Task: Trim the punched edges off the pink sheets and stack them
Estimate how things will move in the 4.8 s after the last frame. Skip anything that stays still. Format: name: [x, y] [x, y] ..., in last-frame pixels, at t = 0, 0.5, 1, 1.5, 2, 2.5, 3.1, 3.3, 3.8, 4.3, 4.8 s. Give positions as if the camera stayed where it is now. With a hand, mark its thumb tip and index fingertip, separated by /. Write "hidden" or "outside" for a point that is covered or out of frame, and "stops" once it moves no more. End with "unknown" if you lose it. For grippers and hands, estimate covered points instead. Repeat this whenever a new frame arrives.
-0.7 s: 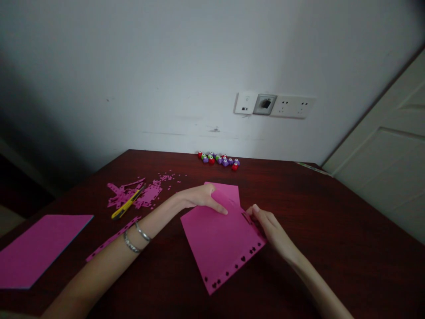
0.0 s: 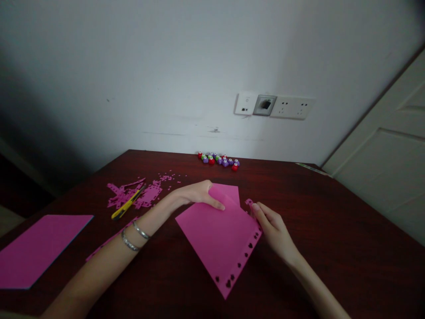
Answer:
pink paper sheet: [219, 237] [219, 223] [223, 194] [247, 206] [241, 240] [237, 241] [235, 244] [233, 243] [227, 231] [231, 224] [233, 236]
pink strip with punched hearts: [242, 261] [242, 237] [248, 190] [241, 185] [208, 227] [204, 237] [200, 235] [199, 235] [201, 228] [198, 219] [198, 224]
left hand: [224, 210]/[225, 206] [221, 199]/[220, 198] [217, 178]/[218, 176] [202, 173]/[196, 180] [227, 197]/[224, 203] [231, 193]/[223, 202] [226, 192]/[219, 202] [227, 192]/[219, 201] [224, 183]/[220, 195] [229, 195]/[217, 201] [230, 191]/[221, 198]
right hand: [253, 206]/[254, 220] [257, 203]/[252, 219] [242, 216]/[242, 219] [260, 188]/[260, 189] [232, 205]/[230, 207] [228, 206]/[239, 213] [225, 205]/[235, 214] [225, 203]/[234, 214] [228, 196]/[230, 206] [228, 199]/[231, 205] [228, 200]/[230, 206]

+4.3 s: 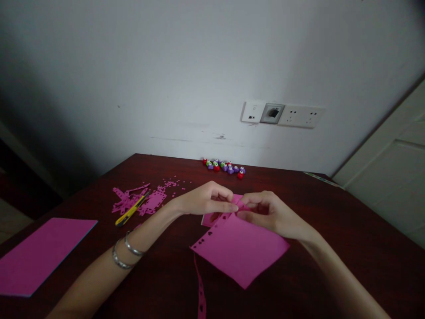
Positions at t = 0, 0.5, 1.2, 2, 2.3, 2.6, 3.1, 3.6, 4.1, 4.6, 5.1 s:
pink paper sheet: [242, 245] [245, 259] [244, 246] [249, 241] [247, 246] [241, 247] [243, 259] [241, 260] [244, 259] [243, 244] [240, 246]
pink strip with punched hearts: [206, 237] [206, 242] [209, 227] [214, 219] [215, 223] [206, 228] [216, 225] [218, 225] [223, 224] [237, 215] [227, 220]
left hand: [240, 211]/[226, 216] [240, 208]/[230, 213] [241, 211]/[226, 216] [236, 210]/[226, 217] [238, 221]/[227, 225] [241, 223]/[236, 226] [246, 227]/[234, 229] [245, 226]/[233, 228] [245, 223]/[234, 227] [236, 219]/[232, 220] [242, 218]/[234, 222]
right hand: [238, 216]/[241, 222] [238, 217]/[239, 223] [238, 225]/[251, 229] [245, 215]/[247, 219] [250, 232]/[238, 222] [249, 236]/[245, 236] [240, 235]/[256, 238] [240, 236]/[264, 231] [242, 240]/[249, 244] [243, 227]/[250, 230] [236, 231]/[240, 234]

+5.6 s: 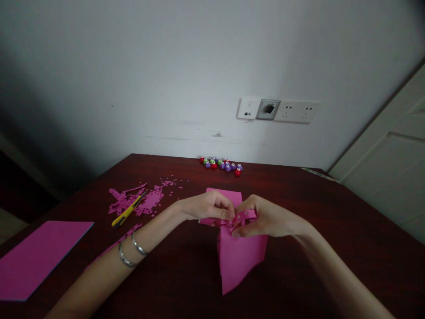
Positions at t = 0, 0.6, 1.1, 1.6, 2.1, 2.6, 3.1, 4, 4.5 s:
pink paper sheet: [240, 252] [240, 236] [248, 256] [247, 263] [241, 233] [238, 220] [241, 187] [228, 207] [223, 232]
pink strip with punched hearts: [227, 222] [231, 207] [234, 217] [229, 221] [172, 186] [151, 194] hidden hidden hidden
left hand: [240, 220]/[229, 225] [232, 213]/[229, 215] [235, 216]/[233, 218] [238, 213]/[232, 218] [177, 185]/[169, 187] [152, 186]/[147, 184] [216, 186]/[224, 177] [204, 167]/[201, 167] [233, 211]/[225, 214]
right hand: [236, 239]/[236, 240] [240, 219]/[250, 222] [234, 227]/[240, 232] [234, 236]/[231, 239] [236, 205]/[236, 209] [242, 191]/[241, 194] [261, 167]/[258, 169] [241, 201]/[241, 208] [235, 201]/[236, 216]

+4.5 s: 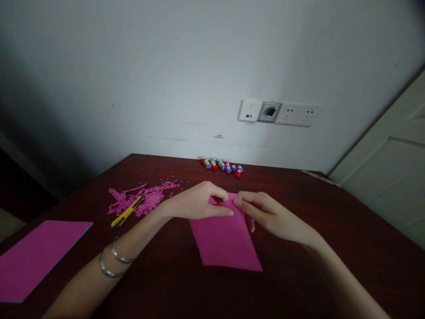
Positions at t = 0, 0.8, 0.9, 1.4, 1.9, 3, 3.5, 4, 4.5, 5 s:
pink paper sheet: [224, 235] [229, 250] [235, 252] [226, 234] [226, 235] [222, 206] [242, 207] [244, 261] [240, 256] [251, 271]
left hand: [235, 213]/[226, 217] [233, 216]/[232, 220] [234, 215]/[234, 219] [233, 205]/[224, 210] [233, 210]/[230, 209] [224, 182]/[223, 183] [220, 183]/[222, 184] [230, 207]/[225, 213] [235, 217]/[229, 221] [234, 214]/[229, 220]
right hand: [236, 203]/[238, 218] [230, 203]/[235, 219] [231, 201]/[238, 218] [234, 200]/[241, 215] [234, 198]/[243, 213] [240, 194]/[236, 197] [240, 200]/[239, 207] [233, 219]/[236, 228] [234, 223]/[240, 237] [234, 230]/[240, 240]

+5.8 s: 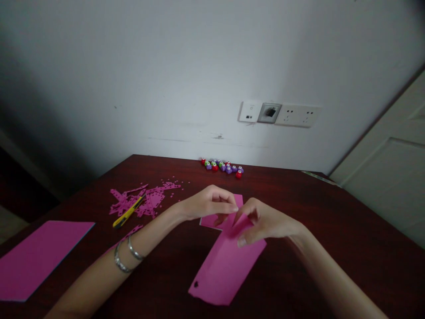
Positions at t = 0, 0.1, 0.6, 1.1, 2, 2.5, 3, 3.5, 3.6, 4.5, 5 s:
pink paper sheet: [227, 261] [227, 266] [237, 253] [242, 250] [240, 250] [234, 259] [238, 255] [237, 263] [251, 252] [232, 237] [242, 240]
narrow pink paper strip: [215, 248] [219, 243] [224, 225] [228, 218] [232, 227] [231, 228] [233, 230] [232, 232] [230, 226] [234, 219] [207, 177]
left hand: [239, 210]/[232, 216] [242, 208]/[233, 216] [242, 219]/[227, 222] [236, 212]/[228, 219] [236, 229]/[231, 231] [238, 227]/[231, 230] [238, 234]/[232, 233] [237, 234]/[231, 235] [237, 231]/[231, 233] [233, 223]/[228, 225] [203, 183]/[197, 189]
right hand: [239, 247]/[232, 239] [236, 244]/[233, 240] [232, 232]/[233, 232] [238, 227]/[238, 226] [240, 244]/[234, 239] [239, 243]/[235, 239] [237, 239]/[240, 240] [238, 247]/[247, 250] [239, 249]/[237, 249] [235, 234]/[236, 235] [238, 221]/[239, 224]

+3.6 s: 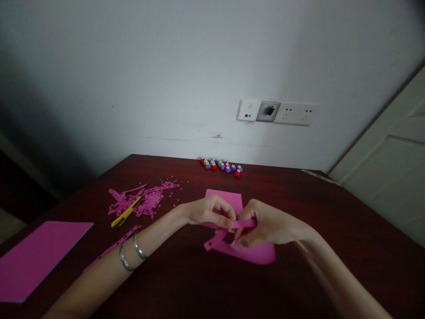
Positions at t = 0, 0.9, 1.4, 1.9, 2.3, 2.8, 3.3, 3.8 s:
pink paper sheet: [251, 252] [232, 237] [242, 239] [223, 208] stops
narrow pink paper strip: [230, 226] [233, 218] [206, 176] [156, 189] [162, 187] stops
left hand: [237, 230]/[231, 232] [233, 223]/[227, 225] [202, 182]/[197, 189] [151, 196]/[143, 192] [165, 185]/[156, 185] [209, 213]/[204, 210] [208, 222]/[207, 212] [208, 198]/[205, 193]
right hand: [239, 249]/[237, 248] [235, 234]/[236, 235] [238, 220]/[239, 223] [236, 198]/[239, 198] [236, 201]/[241, 202] [236, 203]/[239, 204] [240, 204]/[243, 202] [238, 206]/[240, 198]

